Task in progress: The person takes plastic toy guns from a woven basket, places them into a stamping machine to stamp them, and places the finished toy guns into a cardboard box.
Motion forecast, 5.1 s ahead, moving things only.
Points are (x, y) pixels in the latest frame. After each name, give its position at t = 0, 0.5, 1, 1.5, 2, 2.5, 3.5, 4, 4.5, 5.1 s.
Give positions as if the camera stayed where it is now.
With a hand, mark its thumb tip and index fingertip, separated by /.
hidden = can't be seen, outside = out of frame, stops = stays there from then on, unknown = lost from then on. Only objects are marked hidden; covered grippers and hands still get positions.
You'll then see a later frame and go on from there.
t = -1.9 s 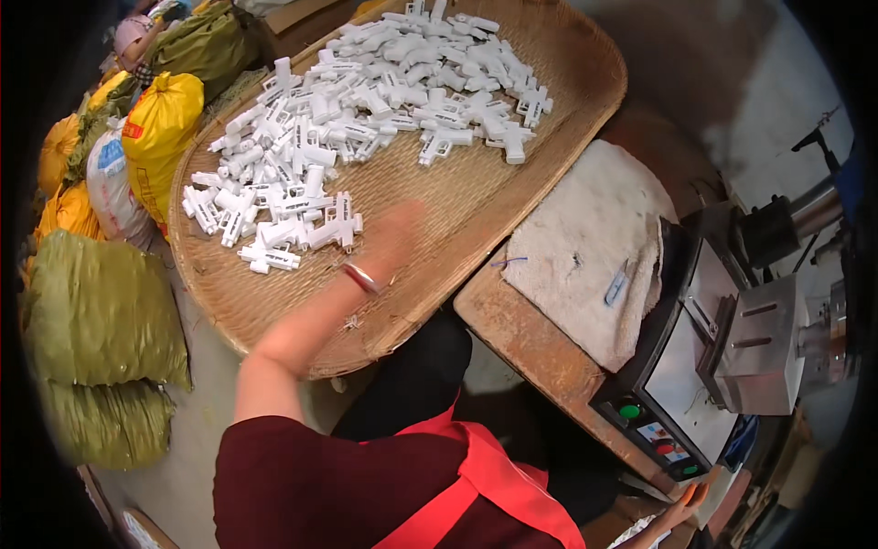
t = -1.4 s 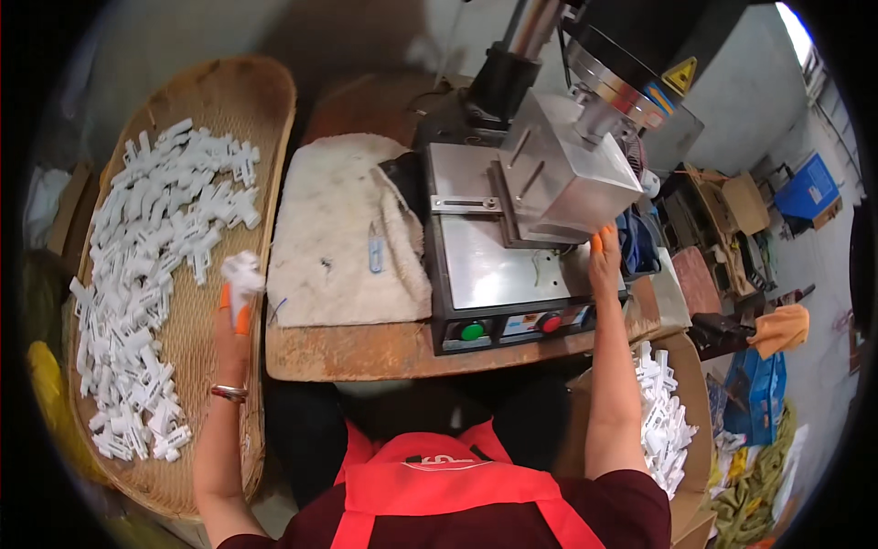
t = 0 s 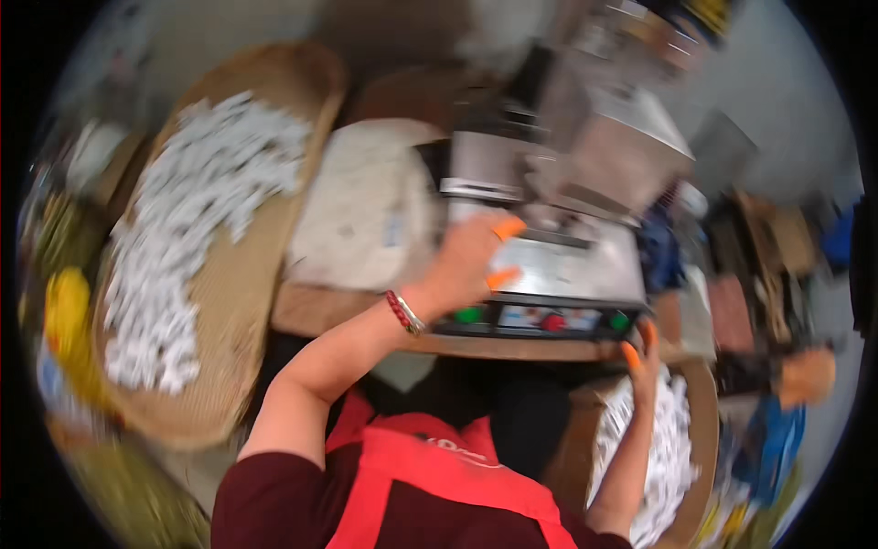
white plastic toy gun: (549, 217) (552, 218) (555, 218) (558, 219) (679, 278) hidden hidden hidden hidden hidden
white plastic toy gun: hidden hidden (248, 307) (480, 197) (541, 201) (555, 218) (560, 221) (562, 222) (660, 396) hidden
white plastic toy gun: hidden hidden hidden hidden hidden hidden (224, 235) (510, 257) (574, 218) hidden
left hand: (515, 268)/(518, 226) (259, 271)/(258, 259) (247, 323)/(242, 321) (453, 235)/(457, 192) (525, 220)/(530, 204) (495, 309)/(509, 257) (214, 254)/(201, 242) (482, 293)/(493, 263) (562, 215)/(559, 208) (391, 238)/(395, 226)
right hand: (625, 346)/(645, 322) (638, 294)/(651, 283) (606, 229)/(612, 216) (584, 219)/(590, 209) (687, 296)/(701, 291) (625, 336)/(648, 314) (633, 270)/(640, 252) (601, 222)/(607, 215) (682, 401)/(696, 388) (641, 325)/(651, 317)

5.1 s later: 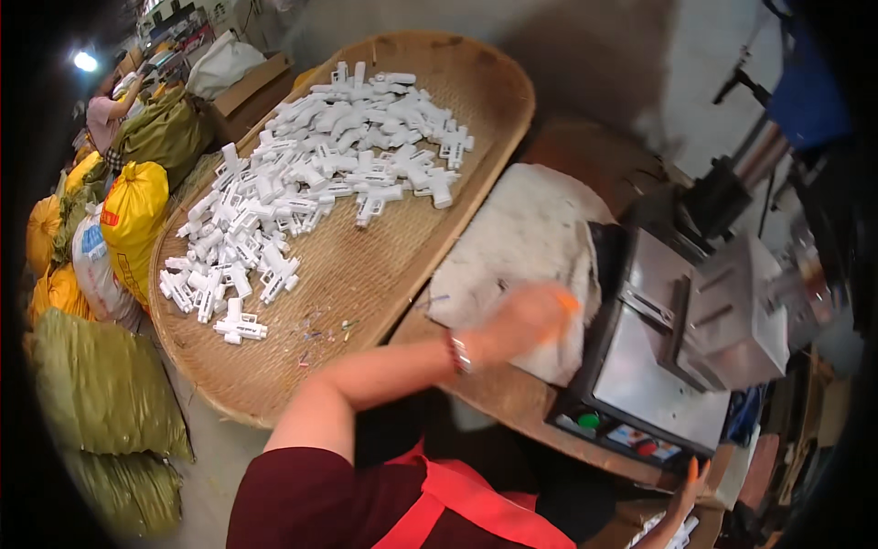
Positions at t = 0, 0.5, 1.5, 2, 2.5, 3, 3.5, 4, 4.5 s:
white plastic toy gun: (376, 202) (387, 212) (678, 361) (732, 384) (721, 375) (710, 366) (699, 356) (741, 521) hidden
white plastic toy gun: hidden hidden hidden hidden (418, 197) (367, 209) (637, 322) (702, 352) (696, 350)
left hand: (557, 320)/(566, 311) (370, 235)/(362, 227) (610, 376)/(634, 338) (686, 355)/(691, 347) (596, 374)/(622, 350) (397, 228)/(406, 218) (579, 345)/(600, 320) (679, 356)/(687, 349) (591, 421)/(634, 390)
right hand: (697, 462)/(705, 455) (703, 475)/(708, 468) (730, 512)/(740, 510) (695, 484)/(710, 475) (688, 465)/(707, 457) (698, 473)/(708, 469) (706, 375)/(717, 363) (728, 534)/(742, 525) (685, 455)/(708, 445)

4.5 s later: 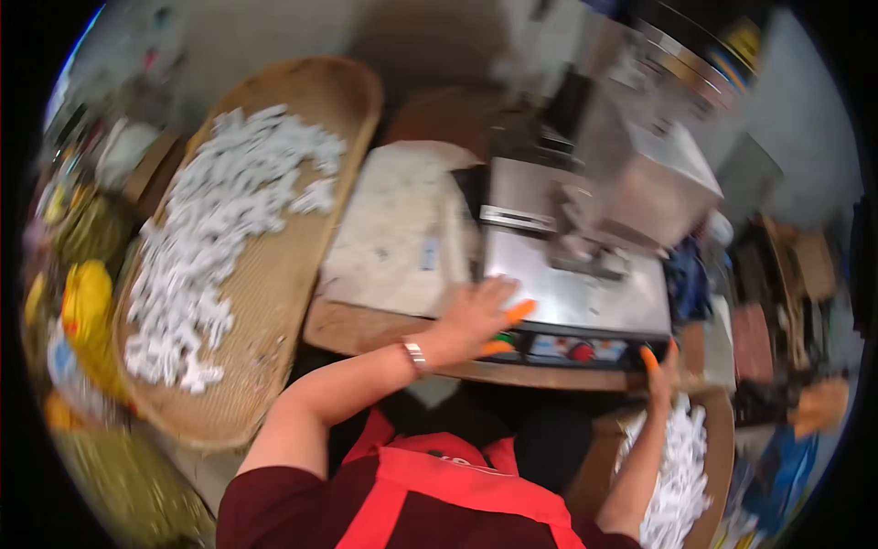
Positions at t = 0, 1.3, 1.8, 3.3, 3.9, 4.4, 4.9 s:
white plastic toy gun: (582, 244) (573, 248) (710, 347) hidden hidden hidden hidden
white plastic toy gun: (314, 196) (465, 236) (572, 229) hidden (573, 249) (653, 272) hidden
white plastic toy gun: hidden (265, 247) (265, 247) (265, 239) (506, 256) (527, 262) (596, 250)
left hand: (507, 346)/(532, 303) (441, 289)/(459, 248) (544, 260)/(555, 237) (279, 262)/(261, 245) (457, 248)/(493, 241) (504, 297)/(516, 258) (578, 259)/(584, 249)
right hand: (643, 351)/(666, 335) (615, 269)/(623, 253) (717, 365)/(727, 361) (691, 353)/(684, 351) (615, 260)/(618, 249) (643, 259)/(657, 252) (672, 404)/(694, 384)

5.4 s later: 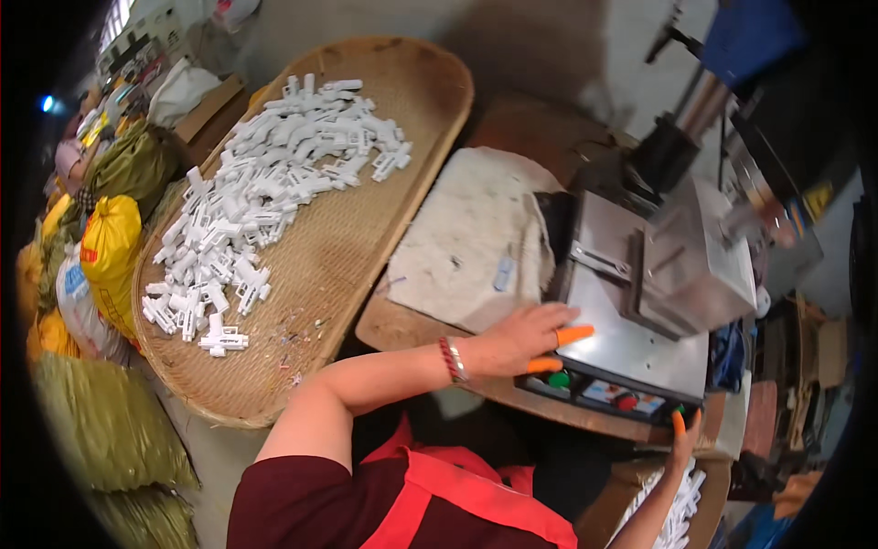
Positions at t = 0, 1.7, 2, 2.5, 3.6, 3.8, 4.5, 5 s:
white plastic toy gun: hidden (688, 333) (693, 479) hidden hidden hidden hidden hidden
white plastic toy gun: hidden (604, 296) (657, 300) hidden (646, 307) (643, 304) (695, 480) hidden
white plastic toy gun: hidden hidden hidden hidden (585, 304) (590, 311) (663, 302) (656, 302)
left hand: (553, 351)/(581, 321) (591, 327)/(604, 295) (658, 307)/(656, 301) (563, 372)/(596, 340) (578, 285)/(565, 273) (631, 262)/(607, 244) (657, 310)/(662, 293) (579, 386)/(609, 358)
right hand: (678, 415)/(696, 405) (716, 337)/(724, 327) (712, 497)/(731, 483) (676, 408)/(697, 396) (680, 332)/(688, 316) (681, 314)/(687, 305) (716, 504)/(728, 496) (680, 420)/(704, 402)

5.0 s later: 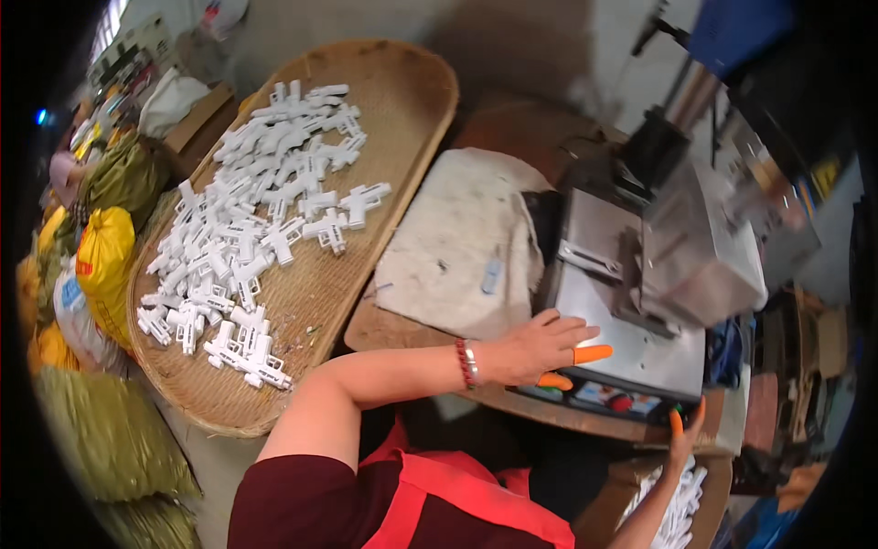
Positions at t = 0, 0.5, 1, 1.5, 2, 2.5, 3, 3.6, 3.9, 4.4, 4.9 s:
white plastic toy gun: (645, 297) (638, 297) (632, 298) (730, 485) hidden hidden hidden hidden hidden hidden hidden
white plastic toy gun: (364, 202) (363, 209) (546, 249) (643, 279) (645, 302) hidden hidden (742, 431) hidden hidden hidden
white plastic toy gun: hidden hidden hidden hidden hidden (280, 241) (560, 291) (637, 281) (649, 295) hidden hidden
left hand: (566, 386)/(596, 357) (357, 237)/(352, 208) (514, 257)/(513, 242) (622, 305)/(632, 278) (556, 382)/(592, 341) (306, 261)/(299, 248) (544, 318)/(553, 292) (624, 299)/(634, 291) (638, 301)/(641, 286) (500, 330)/(501, 317) (265, 310)/(247, 301)
right hand: (675, 413)/(700, 394) (712, 434)/(725, 425) (666, 314)/(667, 307) (745, 502)/(769, 489) (670, 403)/(693, 389) (708, 437)/(720, 427) (683, 333)/(688, 319) (740, 452)/(752, 444) (699, 449)/(726, 436) (701, 405)/(716, 396) (699, 417)/(711, 406)

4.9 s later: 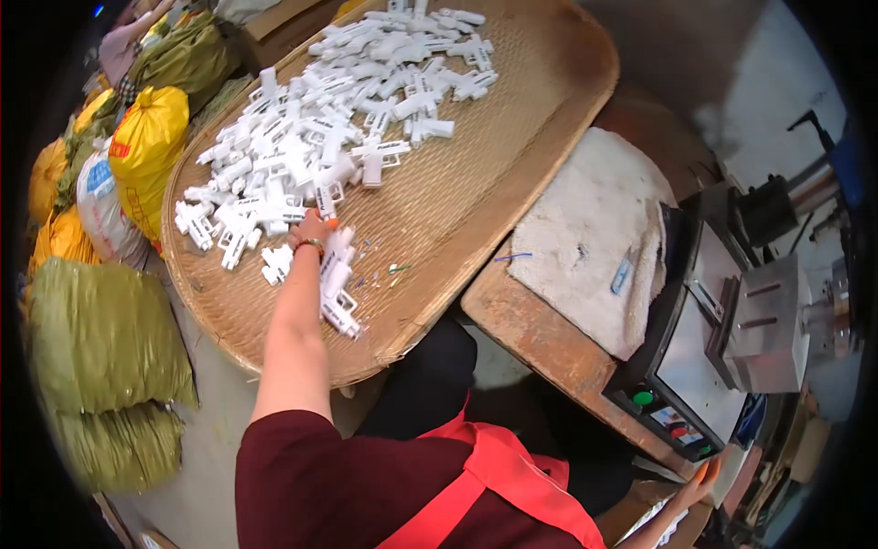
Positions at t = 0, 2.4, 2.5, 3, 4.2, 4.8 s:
white plastic toy gun: (324, 203) hidden hidden (728, 348) hidden hidden
white plastic toy gun: hidden (434, 237) (475, 237) (687, 339) hidden hidden
white plastic toy gun: hidden hidden hidden hidden (371, 220) (668, 291)
left hand: (338, 227)/(317, 212) (426, 236)/(429, 206) (469, 233)/(470, 203) (666, 344)/(677, 310) (438, 251)/(442, 240) (633, 247)/(629, 233)
right hand: (708, 465)/(719, 459) (727, 439)/(740, 427) (730, 429)/(743, 416) (748, 368)/(757, 365) (707, 465)/(722, 461) (733, 406)/(743, 394)

